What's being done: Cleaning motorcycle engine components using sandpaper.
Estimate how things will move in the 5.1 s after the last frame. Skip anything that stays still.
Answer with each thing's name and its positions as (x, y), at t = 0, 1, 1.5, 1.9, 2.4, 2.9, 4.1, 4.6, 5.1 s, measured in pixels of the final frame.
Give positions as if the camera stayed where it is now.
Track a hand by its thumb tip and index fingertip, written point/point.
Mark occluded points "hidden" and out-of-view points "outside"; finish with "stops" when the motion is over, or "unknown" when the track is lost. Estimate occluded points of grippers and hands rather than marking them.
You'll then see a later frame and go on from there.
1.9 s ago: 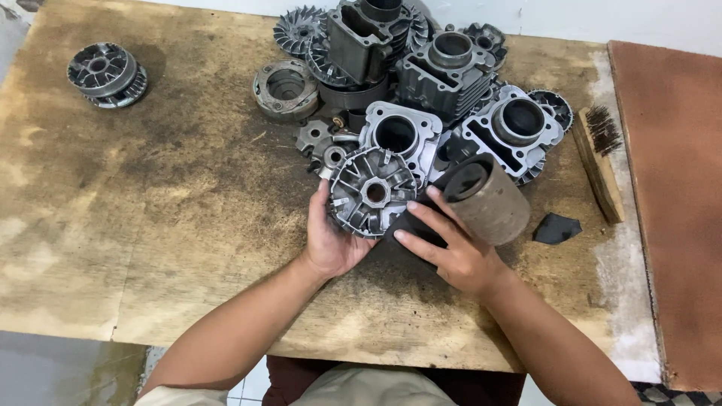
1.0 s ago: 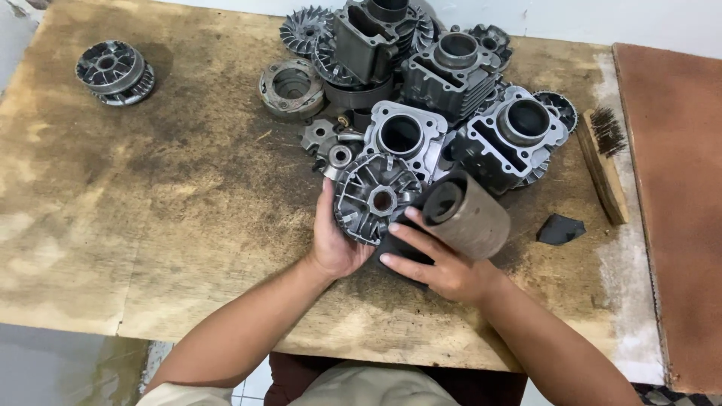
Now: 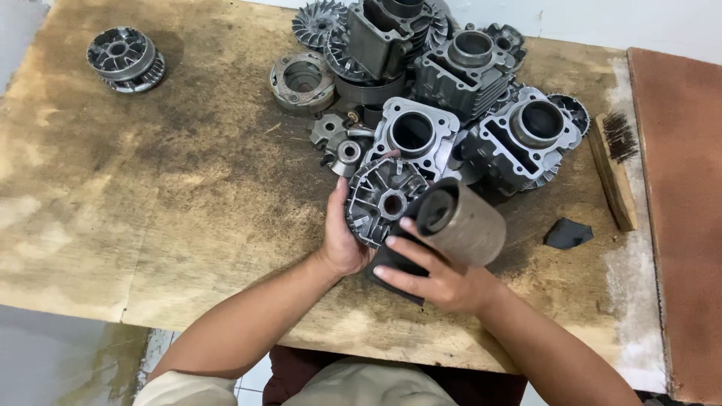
round ribbed metal variator pulley: (386, 201) (391, 207) (393, 207) (393, 209) (395, 216) (399, 219) (402, 237) (405, 234) (405, 231)
partly unrolled sandpaper roll: (451, 227) (442, 233) (450, 225) (440, 235) (454, 218) (446, 237) (489, 218) (514, 221) (565, 215)
left hand: (335, 163)/(390, 153) (350, 175)/(410, 172) (356, 181)/(411, 182) (365, 179)/(422, 188) (371, 180)/(431, 188) (384, 197)/(437, 207) (379, 211)/(421, 209) (381, 210)/(422, 218) (374, 186)/(426, 189)
right hand: (413, 294)/(376, 272) (400, 296)/(369, 281) (397, 282)/(371, 270) (404, 283)/(367, 276) (413, 289)/(380, 266) (405, 288)/(372, 275) (406, 271)/(393, 237) (406, 272)/(398, 228) (446, 232)/(455, 187)

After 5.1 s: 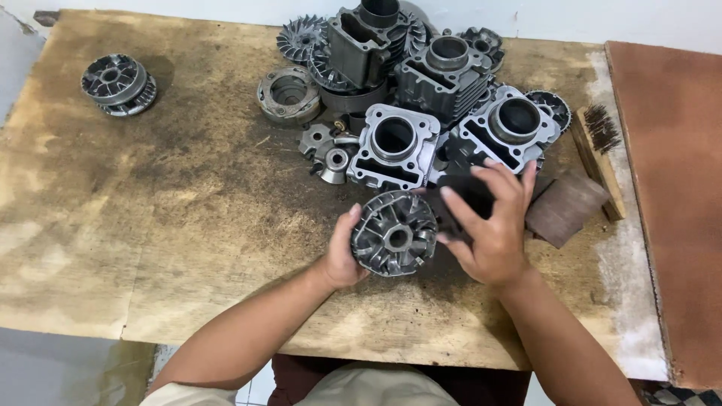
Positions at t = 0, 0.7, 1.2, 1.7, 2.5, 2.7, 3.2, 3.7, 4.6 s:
partly unrolled sandpaper roll: (547, 209) (533, 221) (529, 233) (549, 227) (493, 206) (486, 207) (511, 207) (534, 200) (516, 189)
left hand: (362, 192)/(414, 192) (354, 202)/(399, 199) (351, 201)/(396, 198) (343, 197)/(391, 194) (342, 195)/(389, 190) (345, 197)/(391, 192) (359, 205)/(403, 197) (382, 251)/(424, 199) (403, 271)/(426, 205)
right hand: (434, 232)/(440, 188) (412, 255)/(415, 213) (404, 261)/(408, 218) (432, 249)/(439, 202) (420, 227)/(424, 193) (438, 216)/(431, 185) (454, 236)/(452, 218) (467, 234)/(443, 223) (464, 261)/(422, 238)

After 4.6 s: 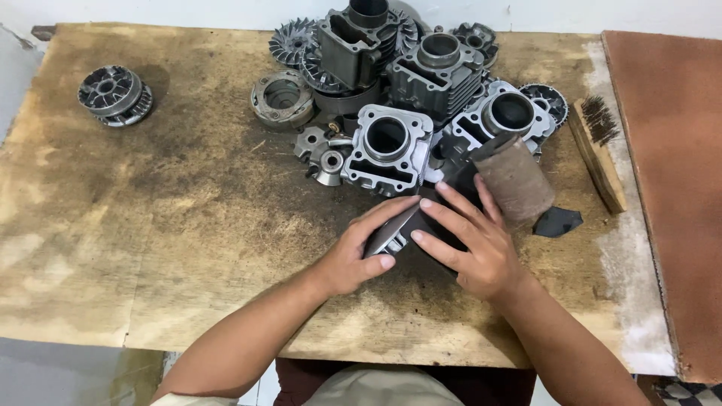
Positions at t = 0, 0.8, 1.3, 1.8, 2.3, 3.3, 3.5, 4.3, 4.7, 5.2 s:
round ribbed metal variator pulley: (391, 232) (391, 232) (392, 233) (393, 235) (391, 238) (392, 238) (391, 240) (396, 245) (391, 247) (387, 250)
partly unrolled sandpaper roll: (502, 184) (502, 189) (509, 195) (510, 204) (505, 203) (498, 204) (506, 197) (472, 192) (471, 191) (455, 212)
left hand: (394, 270)/(416, 203) (396, 268)/(411, 201) (400, 269)/(411, 201) (404, 270)/(412, 203) (403, 269)/(413, 202) (398, 281)/(413, 203) (395, 285)/(413, 206) (390, 281)/(410, 209) (402, 284)/(408, 212) (396, 284)/(410, 217)
right hand: (453, 257)/(412, 236) (445, 280)/(411, 252) (443, 274)/(409, 249) (450, 283)/(412, 244) (423, 241)/(408, 250) (437, 259)/(410, 242) (445, 271)/(410, 248) (441, 244)/(398, 233) (431, 260)/(394, 239) (431, 282)/(391, 253)

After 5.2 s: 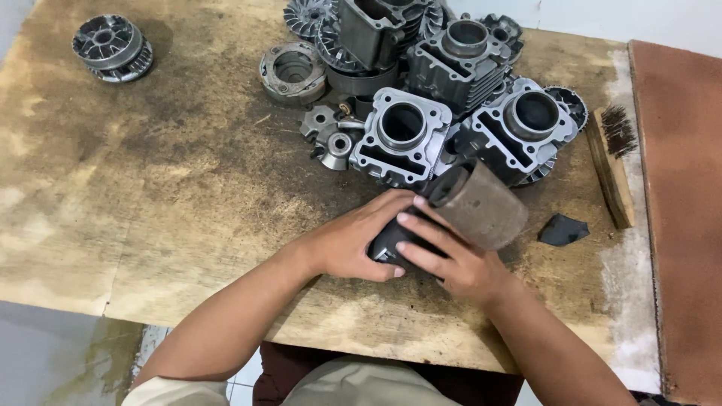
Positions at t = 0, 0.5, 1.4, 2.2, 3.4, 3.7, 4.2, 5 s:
partly unrolled sandpaper roll: (468, 208) (485, 190) (477, 190) (473, 200) (469, 196) (468, 199) (487, 184) (479, 190)
right hand: (437, 277)/(396, 244) (431, 267)/(398, 238) (433, 238)/(398, 224) (423, 264)/(393, 246) (427, 267)/(394, 243) (419, 263)/(388, 246) (427, 243)/(396, 227) (424, 243)/(396, 236)

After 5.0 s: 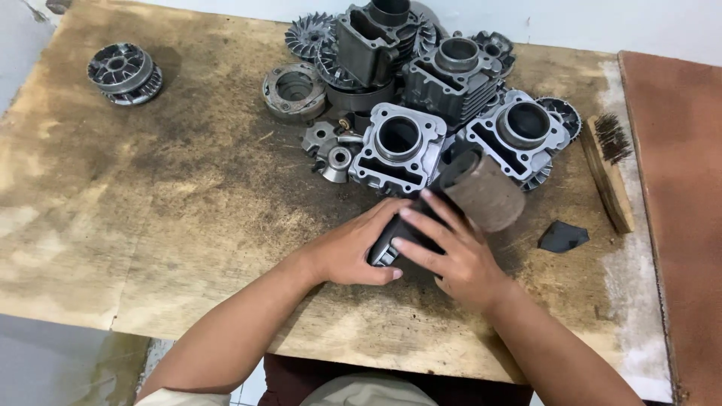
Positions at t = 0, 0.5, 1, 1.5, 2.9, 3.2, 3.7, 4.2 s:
partly unrolled sandpaper roll: (473, 196) (459, 207) (457, 217) (472, 205) (458, 199) (463, 195) (458, 201) (465, 191)
right hand: (421, 248)/(395, 243) (417, 251)/(387, 246) (412, 259)/(381, 254) (418, 252)/(390, 239) (407, 251)/(380, 247) (419, 248)/(385, 242) (411, 252)/(385, 242) (414, 240)/(390, 231)

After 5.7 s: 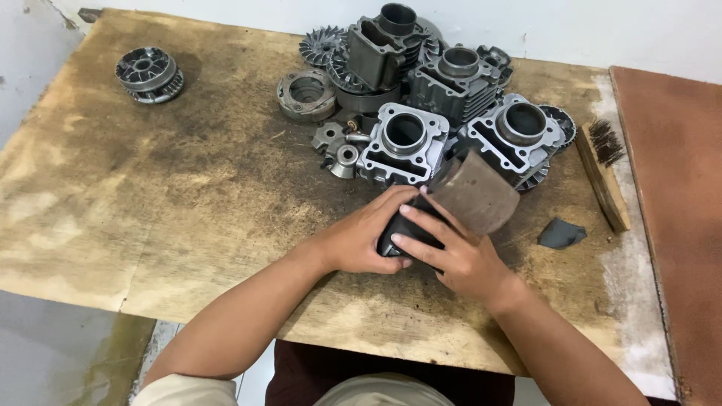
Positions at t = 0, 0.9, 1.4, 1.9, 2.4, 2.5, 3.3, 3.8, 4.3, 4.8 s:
partly unrolled sandpaper roll: (466, 196) (464, 186) (462, 189) (480, 178) (463, 189) (471, 184) (464, 187) (478, 174) (464, 187) (473, 179)
right hand: (422, 245)/(394, 237) (419, 243)/(393, 232) (421, 250)/(395, 231) (441, 219)/(410, 210) (421, 240)/(396, 233) (425, 232)/(397, 221) (424, 233)/(396, 230) (438, 214)/(409, 206) (426, 229)/(396, 226) (428, 228)/(400, 219)

